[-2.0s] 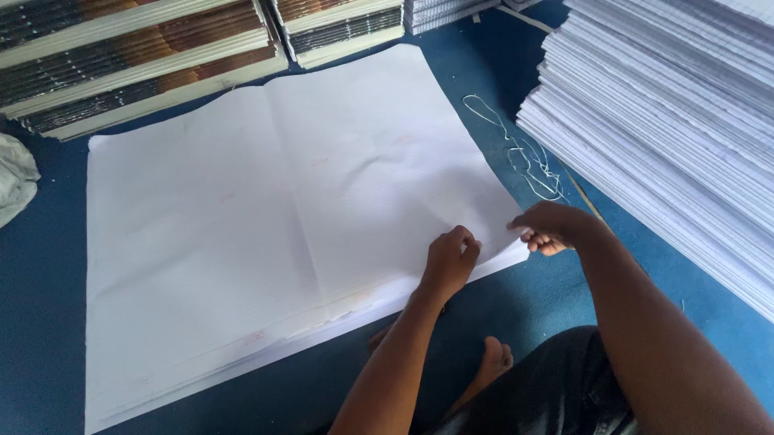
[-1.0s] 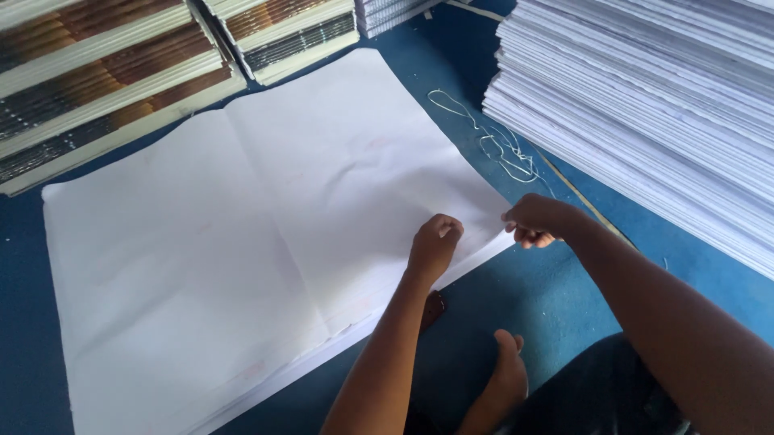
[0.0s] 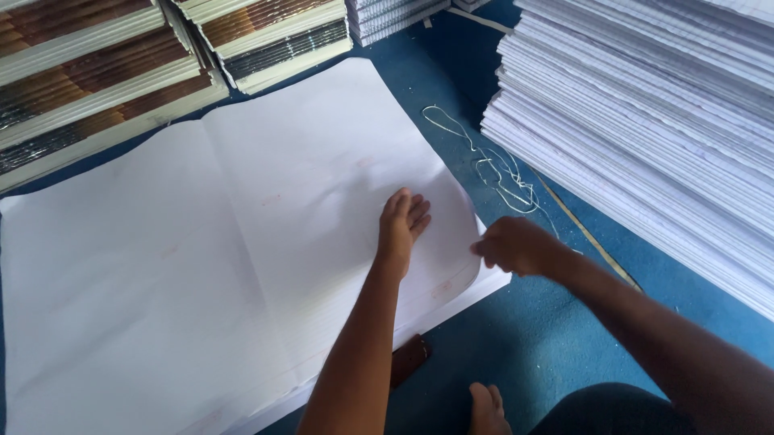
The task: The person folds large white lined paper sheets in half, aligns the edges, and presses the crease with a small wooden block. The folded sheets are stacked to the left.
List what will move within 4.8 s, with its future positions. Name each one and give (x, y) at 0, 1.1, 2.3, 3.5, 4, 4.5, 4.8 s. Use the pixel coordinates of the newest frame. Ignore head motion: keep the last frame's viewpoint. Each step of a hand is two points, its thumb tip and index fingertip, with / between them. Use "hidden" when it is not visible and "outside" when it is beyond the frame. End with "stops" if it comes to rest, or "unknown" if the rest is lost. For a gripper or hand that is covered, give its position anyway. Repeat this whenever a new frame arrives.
left hand: (404, 193)/(409, 190) (345, 166)/(369, 167) (405, 167)/(385, 157) (408, 178)/(372, 146) (408, 171)/(383, 149) (408, 172)/(409, 178) (407, 173)/(407, 177)
right hand: (474, 246)/(483, 261) (472, 279)/(476, 283) (477, 287)/(477, 286) stops

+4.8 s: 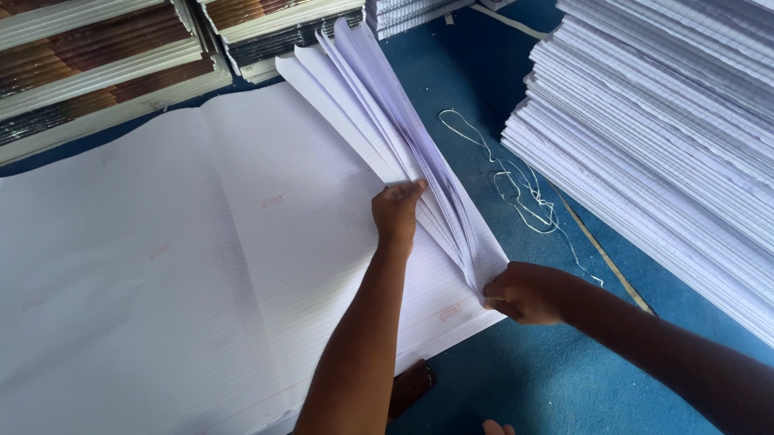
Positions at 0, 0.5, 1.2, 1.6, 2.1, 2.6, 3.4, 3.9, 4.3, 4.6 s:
left hand: (423, 183)/(422, 187) (425, 179)/(415, 197) (435, 183)/(427, 177) (434, 183)/(425, 176) (425, 188)/(424, 182) (427, 187)/(429, 194) (422, 185)/(423, 172) (430, 184)/(431, 189) (425, 189)/(417, 188) (423, 178)/(424, 168)

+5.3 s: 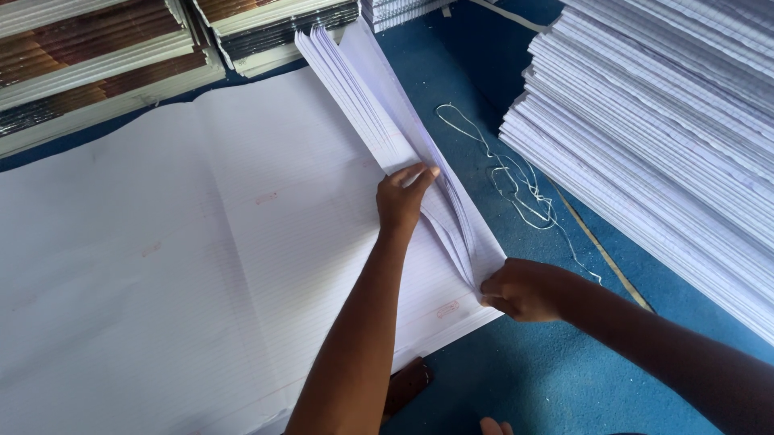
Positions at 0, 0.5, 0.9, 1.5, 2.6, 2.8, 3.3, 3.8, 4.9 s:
left hand: (437, 171)/(426, 170) (436, 169)/(425, 168) (422, 175)/(406, 166) (442, 172)/(421, 166) (440, 172)/(424, 166) (441, 172)/(425, 164) (428, 183)/(400, 151) (443, 173)/(426, 169) (439, 176)/(426, 167)

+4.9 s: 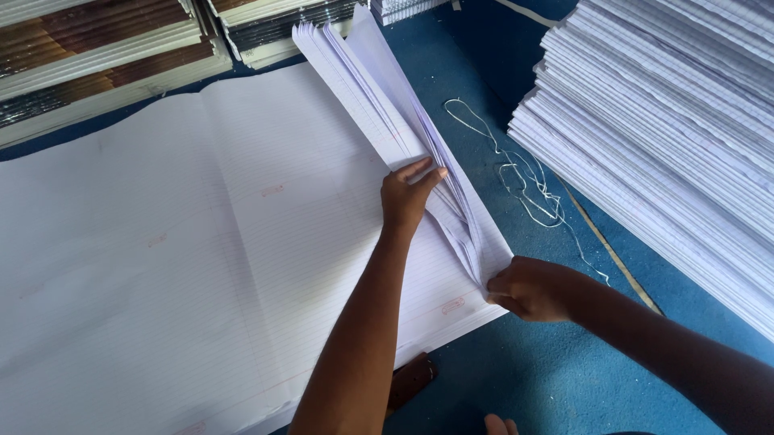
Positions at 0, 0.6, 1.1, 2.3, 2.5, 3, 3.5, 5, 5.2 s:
left hand: (446, 171)/(432, 162) (440, 174)/(435, 168) (435, 174)/(434, 161) (448, 171)/(433, 162) (446, 171)/(433, 162) (436, 173)/(434, 176) (434, 172)/(433, 173) (431, 172)/(429, 178) (441, 170)/(416, 144)
right hand: (493, 307)/(492, 307) (492, 305)/(493, 306) (492, 307)/(488, 306) (491, 307)/(491, 307) (492, 307)/(493, 306) (480, 285)/(509, 276) (461, 192)/(455, 193) (483, 194)/(490, 193) (492, 171)/(481, 195)

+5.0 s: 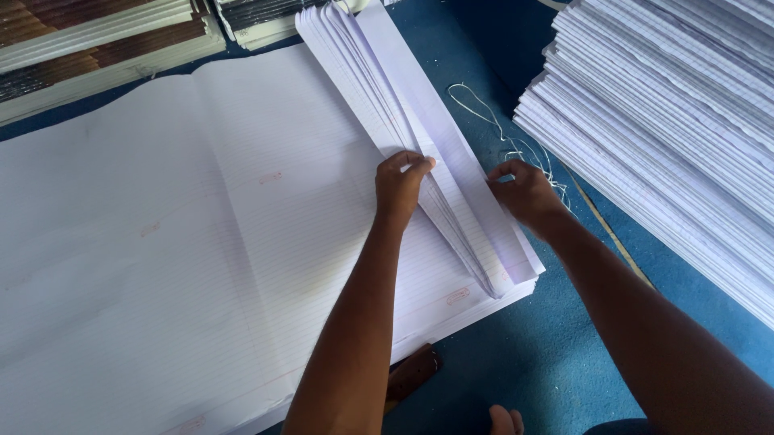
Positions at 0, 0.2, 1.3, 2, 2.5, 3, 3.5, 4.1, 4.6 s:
bunch of large white lined paper sheets: (236, 222) (234, 222) (235, 232) (224, 240) (236, 230) (231, 231) (231, 227) (240, 214) (238, 213)
left hand: (432, 162)/(430, 168) (442, 159)/(416, 132) (493, 300)/(495, 321) (260, 364)/(269, 347) (101, 417)/(116, 394) outside outside outside outside
right hand: (485, 185)/(492, 184) (495, 161)/(483, 185) (486, 211)/(490, 203) (489, 197)/(512, 189) (485, 214)/(503, 203) (486, 221)/(495, 218) (493, 214)/(502, 193) (488, 177)/(485, 173) (417, 87)/(450, 90)

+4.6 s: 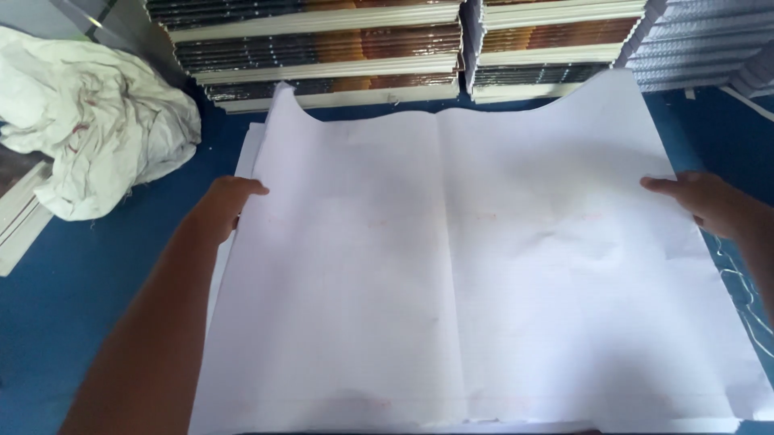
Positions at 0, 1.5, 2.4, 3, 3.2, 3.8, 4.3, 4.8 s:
bunch of large white lined paper sheets: (447, 242) (479, 11) (470, 110) (443, 216) (441, 219) (453, 235) stops
left hand: (265, 190)/(255, 192) (90, 55)/(118, 63) (142, 136)/(142, 131) (201, 109)/(189, 117) (236, 124)/(223, 130) (279, 172)/(262, 172) (265, 196)/(249, 197) (267, 218)/(253, 204)
right hand: (641, 185)/(670, 195) outside outside (716, 89)/(739, 101) (679, 110)/(711, 121) (646, 163)/(673, 156) (657, 190)/(670, 188) (644, 196)/(657, 184)

